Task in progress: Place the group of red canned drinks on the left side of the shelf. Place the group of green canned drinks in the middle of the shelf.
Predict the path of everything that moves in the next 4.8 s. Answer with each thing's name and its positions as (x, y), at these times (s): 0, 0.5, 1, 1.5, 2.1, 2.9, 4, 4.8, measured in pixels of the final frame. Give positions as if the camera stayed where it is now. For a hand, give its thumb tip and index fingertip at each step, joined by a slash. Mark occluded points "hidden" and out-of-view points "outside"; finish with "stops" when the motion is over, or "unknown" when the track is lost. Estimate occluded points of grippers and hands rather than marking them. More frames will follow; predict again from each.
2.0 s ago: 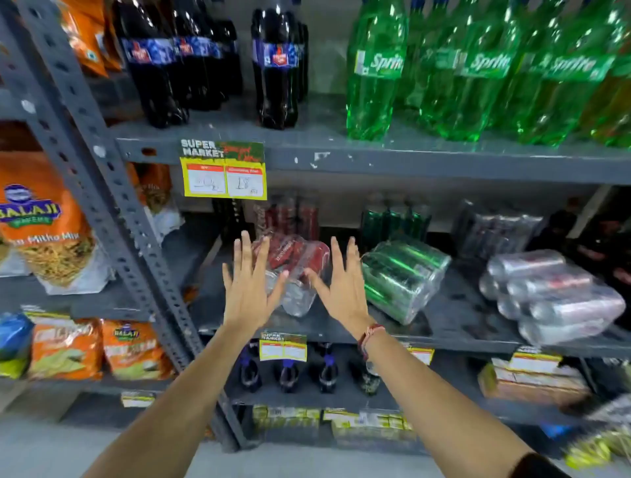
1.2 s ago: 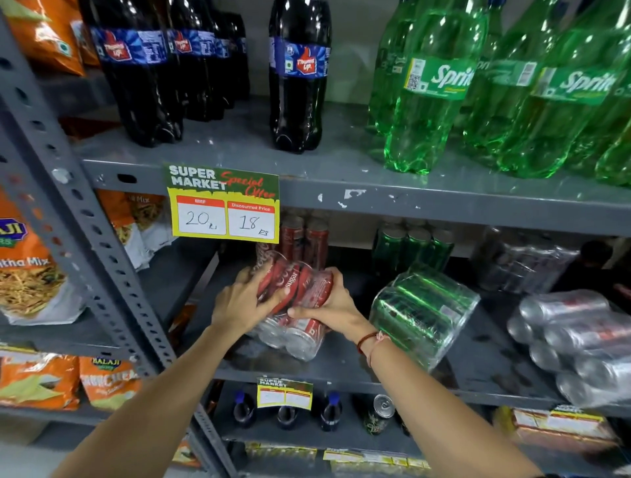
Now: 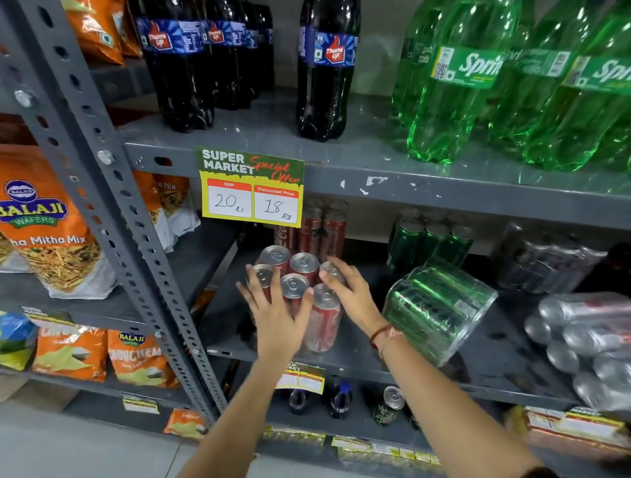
six-pack of red Coca-Cola cans: (298, 299) (297, 297) (295, 291) (296, 282) (293, 283) (288, 284) stops
left hand: (315, 293)/(281, 268) (286, 261)/(285, 243) (330, 319)/(276, 274) (266, 303)/(285, 248) (289, 321)/(276, 253) (477, 311)/(405, 278) (435, 356)/(425, 301) (434, 276)/(422, 252)
right hand: (319, 274)/(325, 260) (307, 309)/(326, 285) (298, 269)/(307, 246) (296, 283)/(335, 265) (341, 278)/(370, 251) (444, 292)/(445, 258) (483, 372)/(514, 322) (491, 321)/(493, 297)

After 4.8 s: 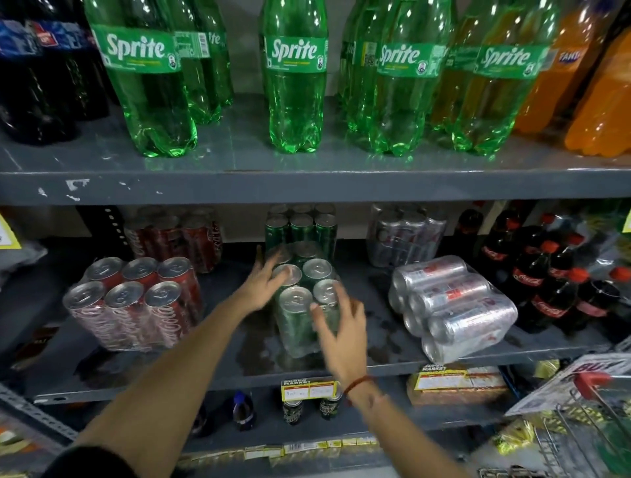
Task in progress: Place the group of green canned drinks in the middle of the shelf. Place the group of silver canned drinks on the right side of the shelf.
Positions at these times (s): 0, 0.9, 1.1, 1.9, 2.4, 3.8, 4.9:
six-pack of silver cans: (452, 307) (452, 307) (452, 307) (443, 309) (440, 310) (438, 288) (434, 283)
left hand: (288, 269)/(281, 247) (312, 321)/(258, 268) (302, 326)/(273, 262) (458, 276)/(441, 235) (468, 283)/(449, 254) (502, 332)/(450, 268) (440, 304)/(412, 249)
right hand: (313, 306)/(331, 281) (312, 278)/(328, 252) (320, 291)/(345, 268) (462, 294)/(519, 295) (463, 295)/(495, 295) (489, 275)/(483, 270) (465, 268)/(481, 257)

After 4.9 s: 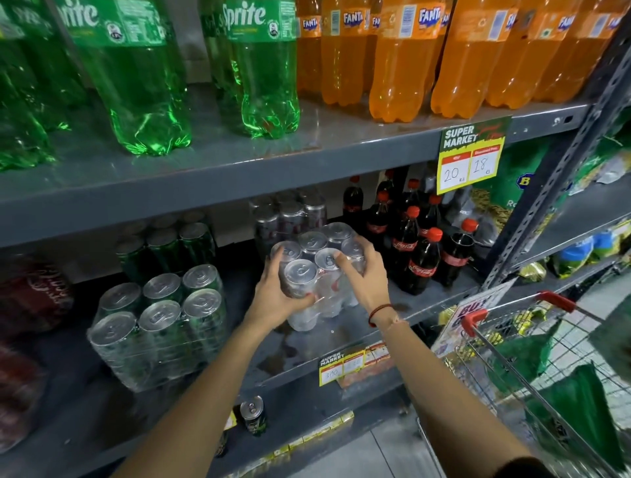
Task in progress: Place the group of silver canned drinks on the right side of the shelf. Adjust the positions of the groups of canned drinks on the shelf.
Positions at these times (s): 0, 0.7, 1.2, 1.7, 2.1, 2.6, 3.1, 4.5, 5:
six-pack of red Coca-Cola cans: (16, 394) (16, 394) (16, 394) (16, 394) (16, 394) (16, 394) (16, 394) (44, 363) (52, 362)
six-pack of green cans: (160, 325) (160, 325) (160, 325) (160, 325) (160, 325) (167, 329) (168, 359) (175, 355) (175, 355)
six-pack of silver cans: (317, 273) (321, 282) (328, 294) (330, 294) (348, 289) stops
left hand: (318, 297)/(283, 245) (325, 314)/(288, 263) (335, 331)/(293, 276) (334, 334)/(290, 277) (201, 324)/(155, 270) (165, 360)/(137, 285) (165, 393)/(136, 311) outside outside
right hand: (335, 253)/(352, 237) (341, 298)/(349, 246) (351, 316)/(357, 259) (351, 319)/(358, 260) (226, 304)/(262, 227) (178, 357)/(183, 273) (187, 382)/(186, 294) outside outside

